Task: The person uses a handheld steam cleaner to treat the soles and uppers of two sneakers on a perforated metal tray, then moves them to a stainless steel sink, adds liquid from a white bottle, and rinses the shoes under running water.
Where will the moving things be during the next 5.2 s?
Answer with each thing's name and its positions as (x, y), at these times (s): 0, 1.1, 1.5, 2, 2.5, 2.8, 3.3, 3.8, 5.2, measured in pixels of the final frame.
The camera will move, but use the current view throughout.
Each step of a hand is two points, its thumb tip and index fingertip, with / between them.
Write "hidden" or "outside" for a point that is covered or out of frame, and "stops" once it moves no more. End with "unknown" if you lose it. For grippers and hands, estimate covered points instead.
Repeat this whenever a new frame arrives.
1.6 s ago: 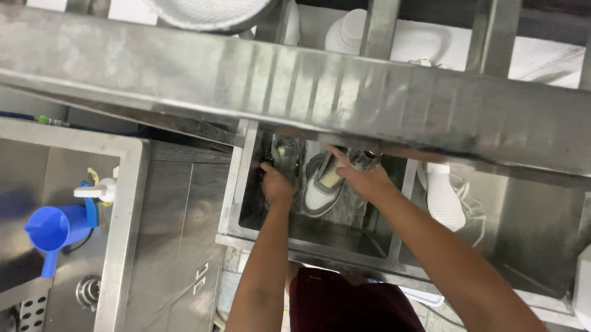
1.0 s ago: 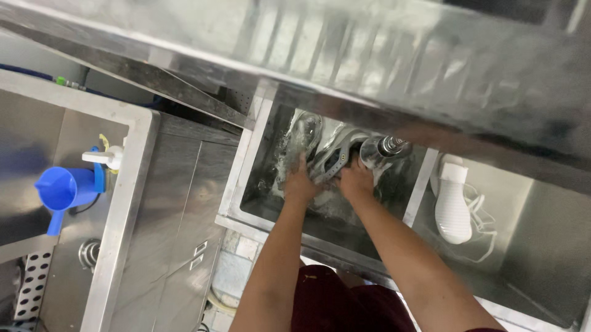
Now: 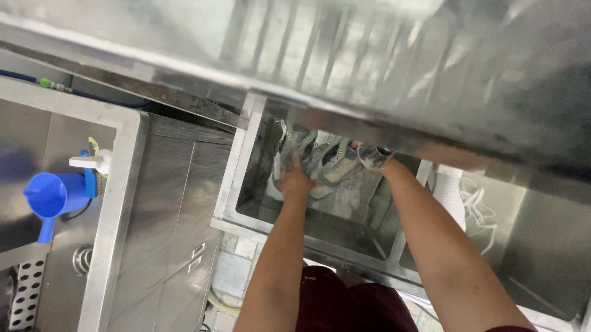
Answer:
grey sneaker with brown sole: (294, 157) (295, 147) (295, 144) (296, 143) (299, 138) (299, 138) (302, 145) (308, 156) (292, 154)
grey sneaker with brown sole: (336, 166) (337, 158) (340, 157) (334, 167) (336, 187) (331, 177) (369, 183) (370, 172) (322, 164)
left hand: (323, 186)/(293, 148) (323, 182)/(295, 147) (318, 182)/(294, 145) (305, 181)/(298, 159) (310, 167)/(297, 153) (303, 157)/(290, 150) (308, 175)/(286, 165) (318, 187)/(305, 165) (300, 174)/(286, 151)
right hand: (358, 153)/(352, 144) (363, 153)/(353, 141) (362, 161)/(351, 147) (355, 169)/(352, 151) (348, 169)/(359, 163) (341, 210)/(359, 175) (342, 196)/(389, 174) (344, 199)/(381, 164) (322, 192)/(335, 172)

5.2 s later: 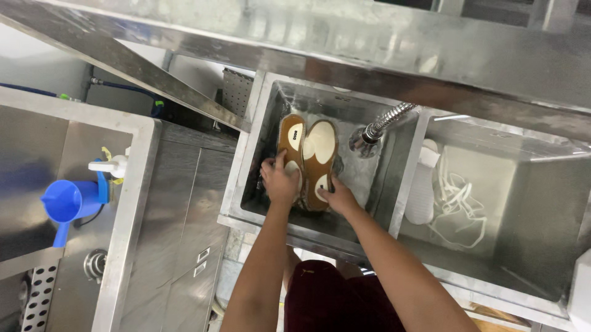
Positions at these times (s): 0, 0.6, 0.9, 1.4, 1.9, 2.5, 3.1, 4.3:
grey sneaker with brown sole: (319, 164) (312, 155) (317, 158) (326, 160) (325, 162) (349, 177) (344, 169) (316, 160)
large white plastic jug: (583, 293) (583, 293) (583, 293) (583, 293) outside (589, 300) hidden hidden
left hand: (298, 172)/(284, 151) (317, 185)/(310, 157) (327, 187)/(317, 156) (333, 186)/(326, 156) (339, 194)/(318, 163) (320, 187)/(304, 169) (295, 190)/(295, 160) (324, 183)/(293, 153)
right hand: (319, 190)/(331, 171) (312, 193)/(320, 166) (374, 208)/(372, 195) outside (589, 326)/outside (361, 194)/(380, 177) (365, 168)/(377, 152) (317, 180)/(323, 159)

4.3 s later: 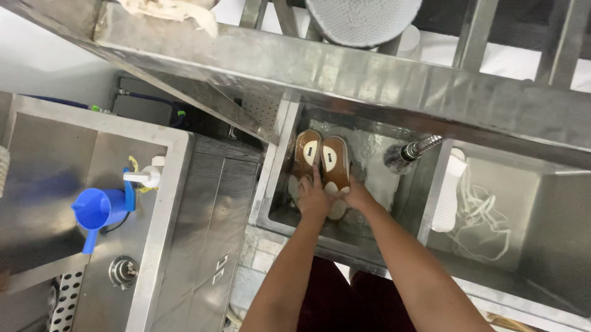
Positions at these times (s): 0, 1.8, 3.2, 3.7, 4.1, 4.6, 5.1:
grey sneaker with brown sole: (306, 166) (313, 166) (313, 166) (313, 166) (318, 169) (331, 173) (336, 169)
grey sneaker with brown sole: (335, 173) (345, 173) (350, 175) (366, 183) (363, 184) (369, 186) (369, 180)
left hand: (344, 197)/(313, 166) (357, 193)/(333, 164) (358, 181)/(341, 172) (340, 182)/(327, 174) (312, 179)/(300, 174) (324, 184)/(314, 177) (349, 192)/(326, 173)

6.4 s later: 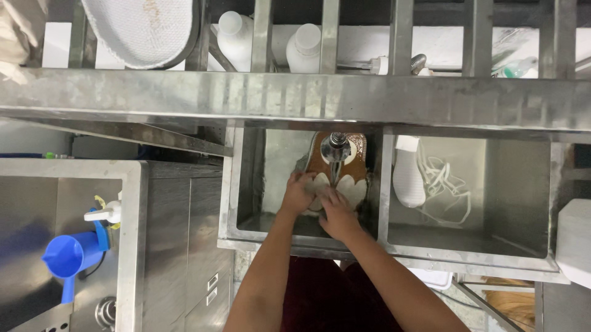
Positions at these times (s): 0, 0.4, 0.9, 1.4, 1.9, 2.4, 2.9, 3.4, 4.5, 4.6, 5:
grey sneaker with brown sole: (318, 171) (315, 170) (313, 170) (312, 170) (312, 170) (308, 174) (300, 172) (299, 169) (316, 172) stops
left hand: (313, 193)/(311, 172) (300, 190)/(291, 173) (299, 186)/(291, 170) (302, 185)/(291, 174) (300, 185)/(286, 174) (321, 171)/(293, 160) (306, 183)/(308, 157) (302, 176)/(315, 163) (324, 198)/(300, 169) (320, 197)/(299, 172) (309, 193)/(298, 180)
right hand: (322, 218)/(322, 194) (324, 221)/(324, 194) (332, 220)/(335, 195) (336, 220)/(339, 196) (339, 212)/(346, 187) (335, 219)/(339, 190) (338, 222)/(350, 192) (337, 221)/(349, 189) (336, 220)/(345, 190) stops

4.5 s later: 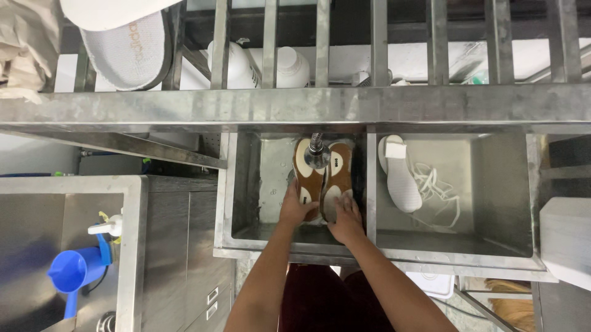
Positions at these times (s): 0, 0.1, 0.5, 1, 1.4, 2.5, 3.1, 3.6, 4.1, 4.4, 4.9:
left hand: (317, 204)/(293, 177) (313, 203)/(292, 180) (302, 200)/(292, 188) (292, 197)/(285, 190) (291, 199)/(284, 191) (297, 199)/(291, 191) (294, 195)/(284, 188) (294, 192)/(290, 187) (309, 202)/(300, 178) (317, 205)/(311, 184) (314, 203)/(307, 187)
right hand: (330, 225)/(337, 196) (329, 224)/(337, 196) (330, 225)/(336, 197) (331, 225)/(337, 198) (331, 224)/(337, 198) (332, 223)/(337, 198) (324, 223)/(328, 198) (322, 227)/(324, 199) (331, 222)/(336, 197) (329, 211)/(330, 177) (326, 213)/(325, 177)

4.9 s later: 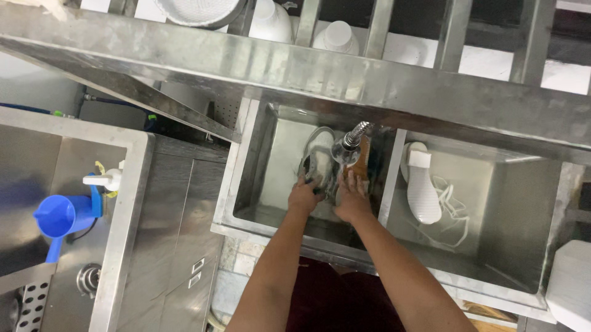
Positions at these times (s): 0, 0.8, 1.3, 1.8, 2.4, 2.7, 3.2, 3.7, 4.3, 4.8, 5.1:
grey sneaker with brown sole: (317, 164) (294, 170) (289, 166) (289, 166) (291, 168) (289, 168) (294, 162) (292, 163) (297, 162) (295, 167) (291, 169)
grey sneaker with brown sole: (356, 168) (343, 174) (324, 183) (321, 177) (341, 175) (342, 178) (347, 179) (339, 180) (339, 176) (341, 176) (336, 180)
left hand: (323, 197)/(318, 179) (294, 194)/(283, 178) (311, 196)/(304, 176) (311, 199)/(303, 178) (300, 197)/(296, 186) (278, 194)/(279, 185) (299, 197)/(303, 183) (298, 191)/(301, 181) (304, 195)/(304, 194) (302, 196)/(301, 191) (288, 200)/(290, 190)
right hand: (334, 210)/(341, 174) (338, 175)/(361, 168) (339, 189)/(326, 177) (341, 164)/(325, 159) (332, 175)/(362, 165) (337, 174)/(373, 152) (326, 184)/(354, 159) (345, 177)/(361, 159) (339, 197)/(336, 178) stops

